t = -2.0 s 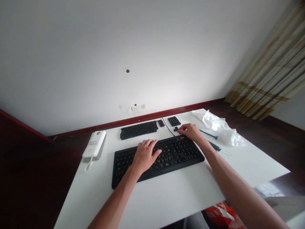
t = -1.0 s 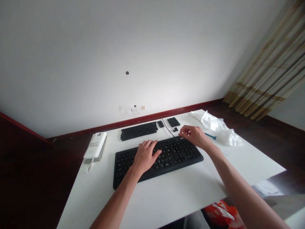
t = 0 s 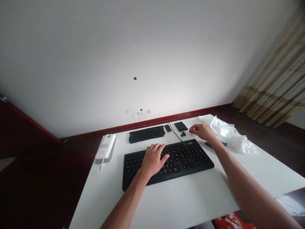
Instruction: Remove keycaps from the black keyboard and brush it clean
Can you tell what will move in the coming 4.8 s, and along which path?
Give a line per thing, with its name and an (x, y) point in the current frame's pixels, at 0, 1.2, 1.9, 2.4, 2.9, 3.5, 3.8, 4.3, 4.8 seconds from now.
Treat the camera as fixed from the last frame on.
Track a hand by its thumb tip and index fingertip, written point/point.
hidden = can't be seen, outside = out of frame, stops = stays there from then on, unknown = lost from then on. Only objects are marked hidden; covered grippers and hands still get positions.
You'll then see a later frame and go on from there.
small blue cleaning brush: (224, 144) (224, 144) (224, 144) (224, 144) (224, 144) (224, 144) (224, 144) (224, 144) (209, 145)
right hand: (190, 129)/(190, 131) (190, 133)/(190, 134) (191, 134)/(188, 133) (190, 134)/(186, 132) (189, 135)/(186, 132) (191, 132)/(187, 131) (191, 129)/(189, 128) (215, 139)/(212, 137) (210, 138)/(210, 139)

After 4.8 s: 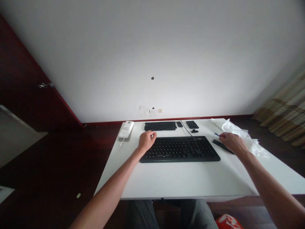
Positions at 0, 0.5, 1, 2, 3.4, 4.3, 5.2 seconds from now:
small blue cleaning brush: (218, 135) (170, 118) (144, 134) (148, 136) (145, 141) stops
left hand: (157, 134)/(156, 140) (143, 127)/(142, 134) (143, 126)/(143, 133) (143, 125)/(144, 130) stops
right hand: (220, 138)/(220, 139) (176, 117)/(177, 118) (147, 134)/(148, 138) (149, 137)/(148, 140) (145, 146)/(148, 149) stops

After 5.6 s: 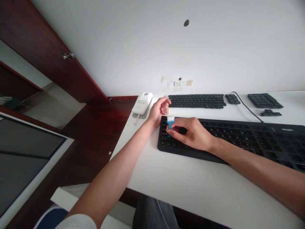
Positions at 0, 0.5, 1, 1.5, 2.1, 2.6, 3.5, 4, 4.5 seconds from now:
small blue cleaning brush: (171, 125) (170, 125) (171, 125) (170, 126) (171, 125) (170, 125) (169, 126) (170, 126) (174, 113)
right hand: (169, 132)/(171, 135) (169, 132)/(170, 134) (169, 132)/(171, 134) (169, 132)/(170, 134) (169, 132)/(171, 134) (169, 132)/(170, 134) (168, 133)/(170, 136) (169, 132)/(171, 134) (177, 117)/(170, 112)

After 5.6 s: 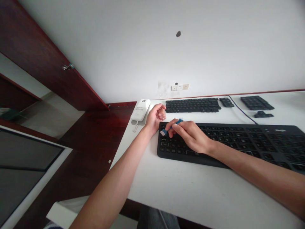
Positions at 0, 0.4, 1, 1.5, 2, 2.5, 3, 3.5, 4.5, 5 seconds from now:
small blue cleaning brush: (172, 127) (172, 130) (171, 130) (171, 130) (170, 131) (170, 133) (168, 137) (168, 146) (169, 141) (170, 138)
left hand: (162, 103)/(163, 109) (163, 103)/(164, 109) (167, 106)/(167, 111) stops
right hand: (172, 125)/(172, 137) (173, 126)/(173, 137) (172, 126)/(172, 136) (172, 125)/(171, 134) (171, 128)/(170, 137) (169, 130)/(169, 139) (169, 136)/(165, 142) (168, 146)/(161, 150) (169, 142)/(164, 148) (169, 138)/(165, 146)

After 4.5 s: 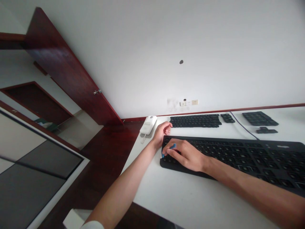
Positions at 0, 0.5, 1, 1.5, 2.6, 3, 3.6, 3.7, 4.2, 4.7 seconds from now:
small blue cleaning brush: (168, 151) (169, 148) (168, 149) (169, 142) (166, 150) stops
right hand: (168, 151)/(165, 157) (168, 147)/(165, 155) (167, 148)/(165, 155) (167, 139)/(167, 150) (166, 146)/(167, 155) stops

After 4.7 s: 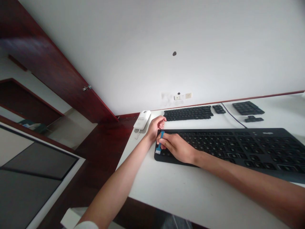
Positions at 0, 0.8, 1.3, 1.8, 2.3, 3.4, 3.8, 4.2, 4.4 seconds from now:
left hand: (164, 117)/(164, 122) (164, 117)/(164, 122) (164, 117)/(164, 122) (165, 118)/(162, 124) (172, 118)/(164, 125) (170, 130)/(172, 131) stops

